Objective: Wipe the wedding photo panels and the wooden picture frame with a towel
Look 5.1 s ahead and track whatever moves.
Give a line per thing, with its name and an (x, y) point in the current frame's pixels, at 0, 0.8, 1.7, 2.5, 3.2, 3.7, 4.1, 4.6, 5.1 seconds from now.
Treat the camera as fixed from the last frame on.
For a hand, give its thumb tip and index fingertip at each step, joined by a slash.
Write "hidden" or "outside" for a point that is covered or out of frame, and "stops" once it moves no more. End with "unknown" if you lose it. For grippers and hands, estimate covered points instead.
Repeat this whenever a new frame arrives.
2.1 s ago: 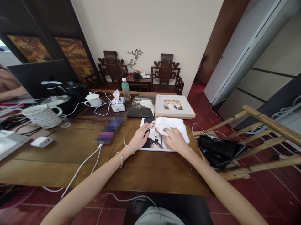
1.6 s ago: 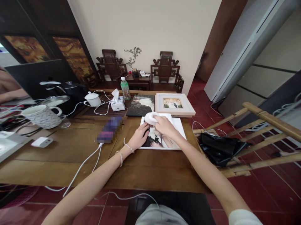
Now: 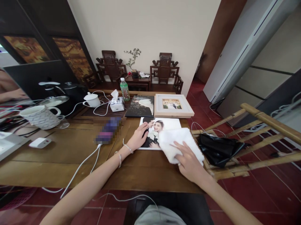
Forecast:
white folded towel: (180, 142) (173, 125) (165, 123) (166, 132) (169, 141) (167, 126) (158, 136) (174, 126) (153, 120)
left hand: (148, 132)/(151, 126) (148, 131)/(151, 126) (148, 132)/(151, 126) (147, 132)/(151, 125) (147, 132)/(150, 126) (148, 130)/(150, 125) (140, 123)/(144, 119) (149, 132)/(152, 126) (149, 133)/(153, 129)
right hand: (183, 162)/(173, 162) (174, 139)/(165, 137) (163, 135)/(156, 132) (165, 146)/(156, 143) (168, 160)/(159, 158) (164, 139)/(157, 134) (158, 153)/(150, 155) (176, 139)/(168, 136) (154, 125)/(148, 125)

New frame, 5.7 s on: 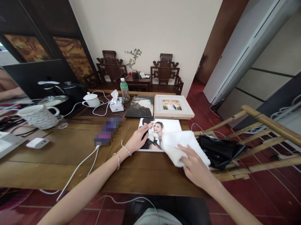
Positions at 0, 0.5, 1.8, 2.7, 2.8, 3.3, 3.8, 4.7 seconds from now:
white folded towel: (184, 146) (176, 130) (173, 126) (172, 124) (173, 125) (177, 151) (167, 123) (167, 129)
right hand: (188, 165)/(177, 164) (177, 143)/(169, 140) (174, 137)/(167, 135) (172, 136)/(166, 133) (174, 138)/(166, 136) (182, 174)/(169, 172) (165, 132)/(159, 131) (165, 141)/(158, 137)

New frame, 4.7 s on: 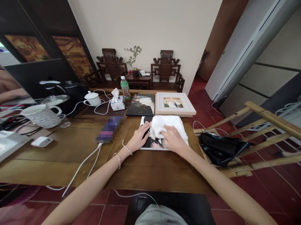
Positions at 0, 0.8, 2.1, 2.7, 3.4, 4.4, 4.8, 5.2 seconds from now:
white folded towel: (169, 126) (177, 141) (167, 122) (170, 118) (184, 145) (179, 139) (175, 121) (177, 139)
right hand: (167, 138)/(160, 135) (183, 158)/(173, 157) (166, 130)/(159, 128) (173, 125)/(166, 123) (190, 166)/(179, 166) (183, 157)/(173, 156) (176, 132)/(168, 128) (180, 158)/(171, 158)

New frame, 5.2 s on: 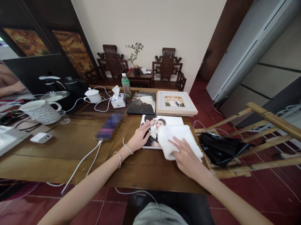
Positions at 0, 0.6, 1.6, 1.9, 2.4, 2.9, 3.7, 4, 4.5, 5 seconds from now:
white folded towel: (178, 139) (166, 119) (164, 124) (161, 140) (169, 120) (161, 117) (177, 122) (174, 118) (184, 144) (173, 119)
left hand: (151, 132)/(154, 125) (151, 132)/(153, 125) (145, 125)/(149, 119) (141, 123)/(146, 117) (151, 132)/(154, 125) (151, 132)/(155, 125) (152, 135)/(153, 125) (152, 134)/(153, 124) stops
right hand: (181, 158)/(171, 157) (164, 129)/(158, 128) (158, 138)/(152, 133) (162, 157)/(154, 160) (165, 127)/(159, 126) (165, 121)/(158, 121) (184, 130)/(175, 127) (181, 123)/(173, 123) (193, 161)/(181, 161) (181, 127)/(172, 124)

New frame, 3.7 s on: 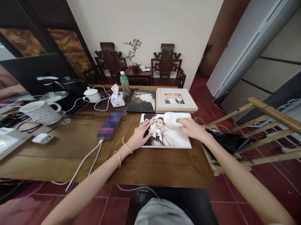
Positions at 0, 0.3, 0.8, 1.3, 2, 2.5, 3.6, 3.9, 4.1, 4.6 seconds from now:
white folded towel: (177, 119) (174, 115) (185, 141) (173, 116) (182, 132) (179, 120) (179, 125) (181, 142) (176, 130) (170, 134)
right hand: (184, 127)/(175, 124) (181, 120)/(173, 120) (194, 158)/(182, 158) (181, 124)/(172, 121) (186, 146)/(176, 144) (181, 130)/(172, 126) (180, 138)/(171, 135) (186, 162)/(175, 162) (177, 146)/(166, 142) (168, 152)/(160, 149)

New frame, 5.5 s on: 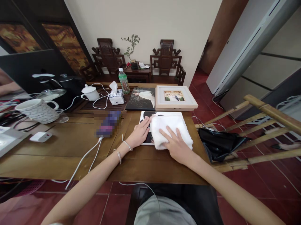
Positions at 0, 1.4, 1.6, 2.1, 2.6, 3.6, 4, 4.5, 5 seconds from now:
white folded towel: (170, 131) (171, 118) (158, 113) (170, 112) (172, 137) (222, 142) (217, 134) (205, 129) (188, 133)
white wedding photo panel: (162, 128) (162, 128) (162, 128) (162, 128) (162, 128) (190, 117) (168, 130) (161, 131) (161, 130)
left hand: (149, 128)/(152, 120) (151, 128)/(154, 121) (151, 128)/(154, 121) (151, 129)/(154, 121) (141, 118)/(140, 112) (153, 123)/(157, 123) (144, 120)/(147, 121) (142, 121)/(146, 122) (148, 124)/(147, 124)
right hand: (172, 145)/(162, 146) (174, 125)/(166, 125) (161, 117)/(155, 118) (176, 118)/(167, 116) (176, 155)/(166, 155) (199, 126)/(218, 120) (213, 135)/(225, 133) (201, 144)/(202, 143) (189, 145)/(183, 150)

